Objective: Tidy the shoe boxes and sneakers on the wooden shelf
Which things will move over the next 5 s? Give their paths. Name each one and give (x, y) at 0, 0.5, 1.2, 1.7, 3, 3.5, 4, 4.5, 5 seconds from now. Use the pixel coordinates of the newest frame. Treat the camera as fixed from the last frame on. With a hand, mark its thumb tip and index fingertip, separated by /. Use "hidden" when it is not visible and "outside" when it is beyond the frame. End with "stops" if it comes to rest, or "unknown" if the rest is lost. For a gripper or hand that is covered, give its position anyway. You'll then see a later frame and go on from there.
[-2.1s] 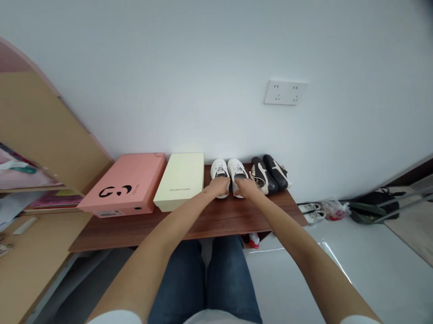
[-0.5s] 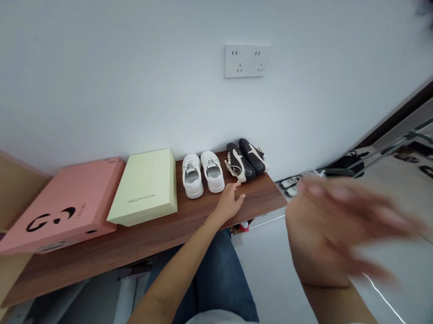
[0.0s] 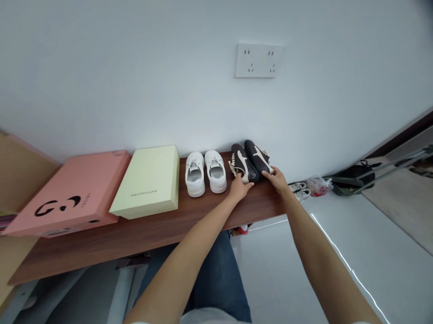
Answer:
pink shoe box: (76, 192) (76, 192) (76, 192) (76, 192) (76, 192) (75, 196) (34, 191) (72, 197) (74, 196)
left hand: (252, 185)/(243, 174) (255, 180)/(251, 177) (250, 181)/(250, 176) (251, 181)/(251, 173) (49, 313)/(53, 302) (19, 224)/(24, 225) (55, 224)/outside (113, 234)/(107, 213) (136, 207)/(115, 213)
right hand: (263, 172)/(266, 170) (259, 174)/(264, 166) (259, 178)/(259, 170) (257, 179)/(257, 172) (119, 302)/(114, 282) (82, 215)/(112, 204) (127, 255)/(142, 231) (165, 235)/(170, 223) (160, 194)/(177, 181)

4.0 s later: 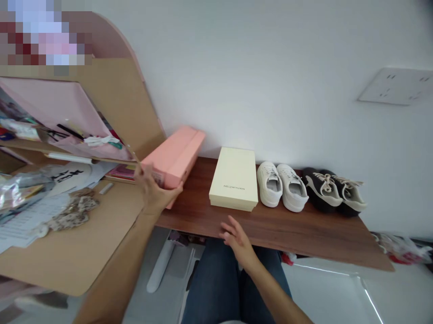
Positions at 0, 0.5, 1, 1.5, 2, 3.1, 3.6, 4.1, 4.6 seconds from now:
pink shoe box: (173, 160) (187, 171) stops
white sneaker: (292, 187) (292, 187) (292, 187) (292, 187) (292, 187) (303, 190) (303, 194) stops
black sneaker with cream stripe: (322, 189) (322, 189) (322, 189) (322, 189) (322, 189) (322, 189) (323, 187) (332, 198) (332, 199)
left hand: (182, 188)/(162, 169) (206, 210)/(205, 192) (225, 195)/(205, 194) (237, 190)/(205, 186) (239, 205)/(253, 198) (271, 195)/(268, 192) (345, 202)/(342, 197) (346, 223)/(329, 207) (247, 275)/(251, 267)
right hand: (227, 235)/(228, 218) (263, 232)/(259, 222) (251, 192)/(257, 183) (262, 206)/(261, 195) (317, 272)/(299, 256) (317, 209)/(313, 208) (357, 197)/(361, 198) (365, 199)/(366, 201) (350, 243)/(363, 235)

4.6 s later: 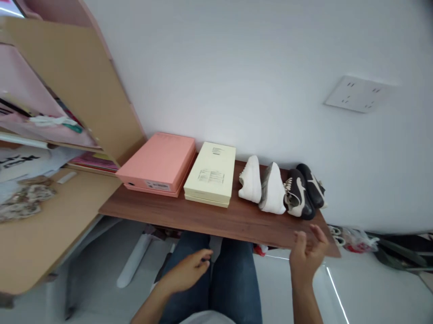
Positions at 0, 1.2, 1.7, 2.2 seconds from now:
right hand: (302, 234)/(315, 227) (160, 174)/(179, 170) (163, 171)/(190, 172) (161, 174)/(180, 170)

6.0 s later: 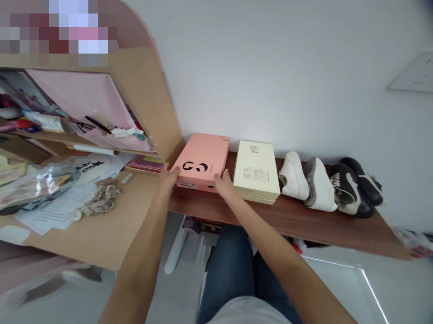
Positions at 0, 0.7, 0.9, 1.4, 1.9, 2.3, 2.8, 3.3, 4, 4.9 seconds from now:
pale yellow shoe box: (256, 171) (254, 170) (254, 171) (254, 171) (255, 169) (256, 168) (262, 169) (259, 170) (251, 169) (249, 166)
left hand: (178, 168)/(172, 160) (232, 173)/(235, 174) (231, 174)/(236, 177) (230, 176)/(237, 179) (235, 176)/(228, 170) (246, 170)/(241, 163) (239, 183)/(241, 183) (239, 181)/(238, 180) (236, 181)/(231, 175) (231, 184)/(226, 181)
right hand: (214, 173)/(222, 166) (267, 171)/(278, 163) (267, 174)/(277, 169) (267, 176)/(272, 172) (269, 177)/(268, 171) (269, 171)/(269, 159) (285, 174)/(285, 166) (290, 180)/(280, 176) (271, 184)/(263, 183) (272, 185)/(267, 181)

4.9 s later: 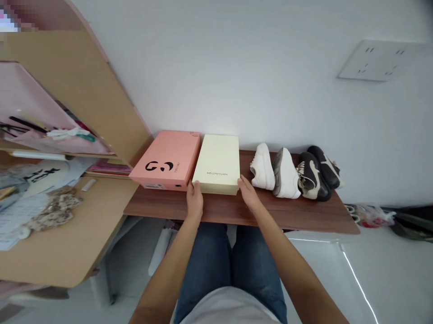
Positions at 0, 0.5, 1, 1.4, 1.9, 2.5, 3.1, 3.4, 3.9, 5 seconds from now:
white sneaker: (286, 175) (286, 175) (288, 173) (289, 173) (282, 166) (278, 167) stops
black sneaker with cream stripe: (313, 177) (313, 177) (313, 177) (313, 177) (313, 177) (313, 177) (313, 177) (313, 177) (313, 175) (302, 168)
left hand: (198, 183)/(195, 179) (255, 211)/(252, 196) (268, 184)/(261, 179) (270, 183)/(264, 174) (268, 185)/(270, 178) (267, 183)/(267, 175) (265, 183)/(264, 175) (281, 173)/(277, 166) (317, 201)/(308, 188) (314, 191)/(313, 185)
right hand: (239, 180)/(236, 176) (306, 198)/(302, 192) (286, 194)/(290, 187) (289, 191)/(291, 183) (279, 186)/(279, 177) (276, 185)/(276, 176) (276, 184)/(276, 177) (291, 174)/(291, 172) (337, 176)/(340, 174) (322, 186)/(326, 180)

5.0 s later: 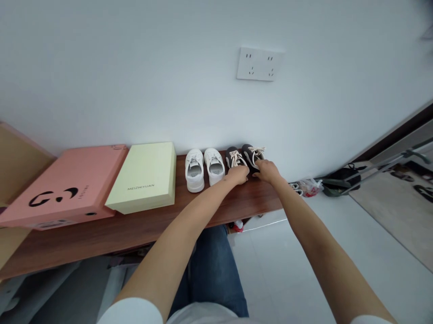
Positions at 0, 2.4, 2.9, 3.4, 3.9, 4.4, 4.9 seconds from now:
pink shoe box: (69, 186) (65, 185) (54, 179) (61, 187) (65, 188) stops
pale yellow shoe box: (143, 177) (143, 177) (143, 177) (143, 177) (147, 177) (150, 183) (149, 184)
left hand: (247, 182)/(246, 176) outside/(20, 211) (65, 214)/(21, 190) (102, 221)/(109, 202) (129, 209)/(117, 202) (137, 226)/(133, 204) (117, 208)/(122, 204)
right hand: (254, 175)/(256, 169) (82, 198)/(116, 192) (79, 244)/(91, 241) (149, 244)/(149, 246) (163, 190)/(172, 183) (185, 190)/(184, 182) unknown

